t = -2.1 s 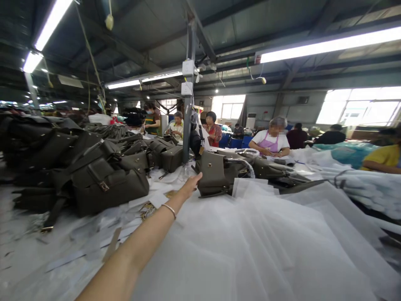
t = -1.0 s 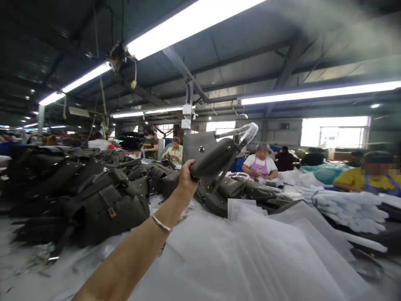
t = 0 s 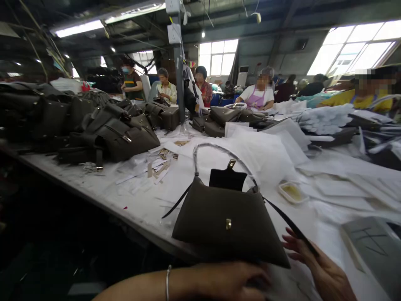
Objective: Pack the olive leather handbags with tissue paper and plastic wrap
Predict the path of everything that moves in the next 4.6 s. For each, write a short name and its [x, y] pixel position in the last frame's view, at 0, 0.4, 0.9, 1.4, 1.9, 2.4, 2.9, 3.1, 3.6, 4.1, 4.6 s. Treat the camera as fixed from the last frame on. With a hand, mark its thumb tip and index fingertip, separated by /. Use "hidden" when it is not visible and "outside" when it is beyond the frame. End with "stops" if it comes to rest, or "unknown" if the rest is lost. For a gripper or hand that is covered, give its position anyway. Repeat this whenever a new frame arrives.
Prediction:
olive leather handbag with wrapped handle: [229, 222] [227, 203] [225, 200] [238, 234] [235, 223] [238, 228] [237, 229] [238, 231] [234, 227] [232, 221] [231, 222]
left hand: outside/[276, 295] [216, 226]/[223, 209] [214, 202]/[221, 200] [226, 260]/[228, 239] [222, 229]/[212, 226] [222, 238]/[217, 223] [222, 243]/[233, 232] [221, 258]/[231, 241] [216, 244]/[215, 234] [242, 214]/[244, 213] [238, 225]/[241, 216]
right hand: [299, 242]/[290, 233] [257, 237]/[256, 212] [250, 209]/[238, 204] [279, 277]/[254, 251] [249, 253]/[237, 236] [253, 243]/[250, 241] [257, 260]/[235, 233] [237, 260]/[234, 236] [222, 235]/[222, 212] [226, 240]/[226, 221] [237, 236]/[229, 214]

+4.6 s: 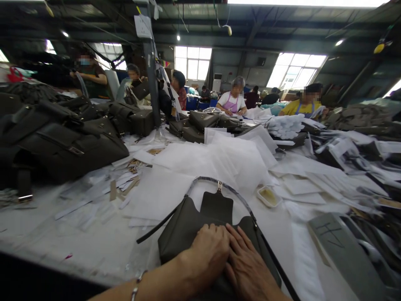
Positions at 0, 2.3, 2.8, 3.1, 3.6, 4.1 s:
olive leather handbag with wrapped handle: [216, 244] [219, 253] [217, 254] [215, 255] [212, 256] [216, 263]
white tissue paper sheet: hidden [259, 150] [234, 258] [234, 241] [241, 255] [224, 258]
left hand: [224, 246]/[226, 235] [222, 211]/[220, 225] unknown
right hand: [224, 260]/[214, 235] [284, 191]/[270, 190] [225, 242]/[222, 215] [214, 272]/[209, 220] [229, 231]/[218, 214] outside/[197, 250]

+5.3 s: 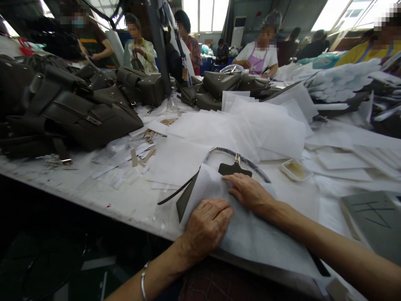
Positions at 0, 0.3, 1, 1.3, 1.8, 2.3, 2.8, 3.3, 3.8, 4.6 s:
white tissue paper sheet: [244, 219] [242, 217] [238, 218] [238, 217] [238, 214] stops
left hand: [229, 219]/[235, 211] [230, 221]/[234, 214] [229, 220]/[232, 214] [229, 219]/[233, 214] [229, 218]/[233, 214] [225, 217]/[226, 215] [229, 216]/[223, 218] [229, 217]/[224, 217] [229, 221]/[225, 225] [232, 220]/[233, 220]
right hand: [232, 189]/[223, 180] [230, 185]/[222, 178] [239, 222]/[236, 224] [238, 225]/[233, 225] [235, 221]/[232, 222] [233, 225]/[227, 220] [232, 224]/[233, 228] [234, 224]/[231, 225] [233, 225]/[229, 227] [237, 206]/[230, 207]

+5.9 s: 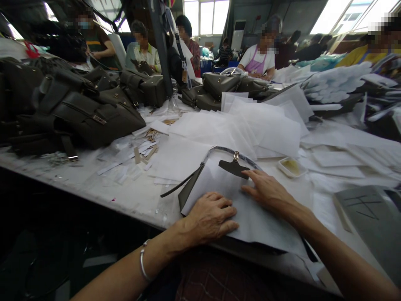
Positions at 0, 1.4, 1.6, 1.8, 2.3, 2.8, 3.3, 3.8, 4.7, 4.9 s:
white tissue paper sheet: [237, 207] [232, 201] [233, 201] [233, 201] [233, 202] [233, 203] [233, 203] [233, 203] [233, 199] [233, 199]
left hand: [238, 227]/[236, 215] [241, 232]/[237, 211] [243, 234]/[239, 217] [241, 233]/[237, 223] [246, 225]/[241, 225] [243, 223]/[244, 214] [247, 224]/[248, 210] [247, 227]/[257, 217] [257, 247]/[259, 234] [253, 237]/[254, 237]
right hand: [244, 187]/[240, 175] [239, 241]/[235, 212] [239, 242]/[235, 211] [237, 246]/[234, 216] [237, 247]/[235, 221] [250, 211]/[238, 211] [247, 219]/[239, 203] [251, 212]/[249, 214] [264, 239]/[258, 232] [264, 235]/[260, 232]

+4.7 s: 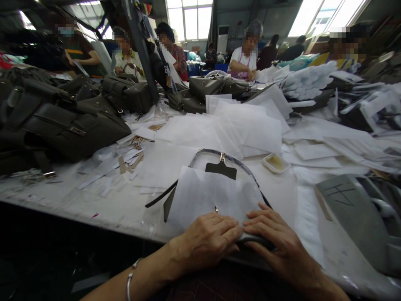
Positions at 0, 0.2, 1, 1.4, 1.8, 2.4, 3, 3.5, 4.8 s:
olive leather handbag with wrapped handle: [218, 209] [218, 209] [216, 212] [217, 214] [213, 215] [214, 210] [219, 209] [218, 206] [211, 191]
white tissue paper sheet: [218, 202] [218, 202] [218, 203] [221, 205] [217, 204] [220, 199] [221, 200] [221, 197] [211, 188]
left hand: [241, 249]/[243, 235] [238, 239]/[239, 238] [223, 235]/[229, 225] [205, 225]/[210, 221] [187, 226]/[189, 210] [188, 203]/[183, 206] [207, 217]/[206, 222] [225, 222]/[222, 228] [212, 206]/[216, 200]
right hand: [249, 239]/[243, 233] [249, 235]/[244, 233] [235, 233]/[222, 228] [226, 231]/[213, 225] [226, 227]/[214, 222] [218, 223]/[214, 222] [240, 233]/[236, 225] [245, 228]/[236, 227] [236, 209]/[220, 199]

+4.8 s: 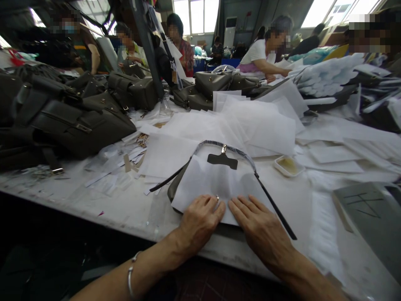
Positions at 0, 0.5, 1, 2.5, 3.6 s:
white tissue paper sheet: [218, 191] [221, 192] [219, 189] [220, 189] [226, 193]
left hand: [219, 210]/[223, 204] [224, 231]/[224, 204] [205, 220]/[205, 195] [217, 218]/[224, 202] [213, 197]/[215, 196]
right hand: [246, 214]/[228, 203] [226, 229]/[226, 203] [222, 230]/[223, 202] [214, 212]/[213, 191] [213, 165]/[210, 162]

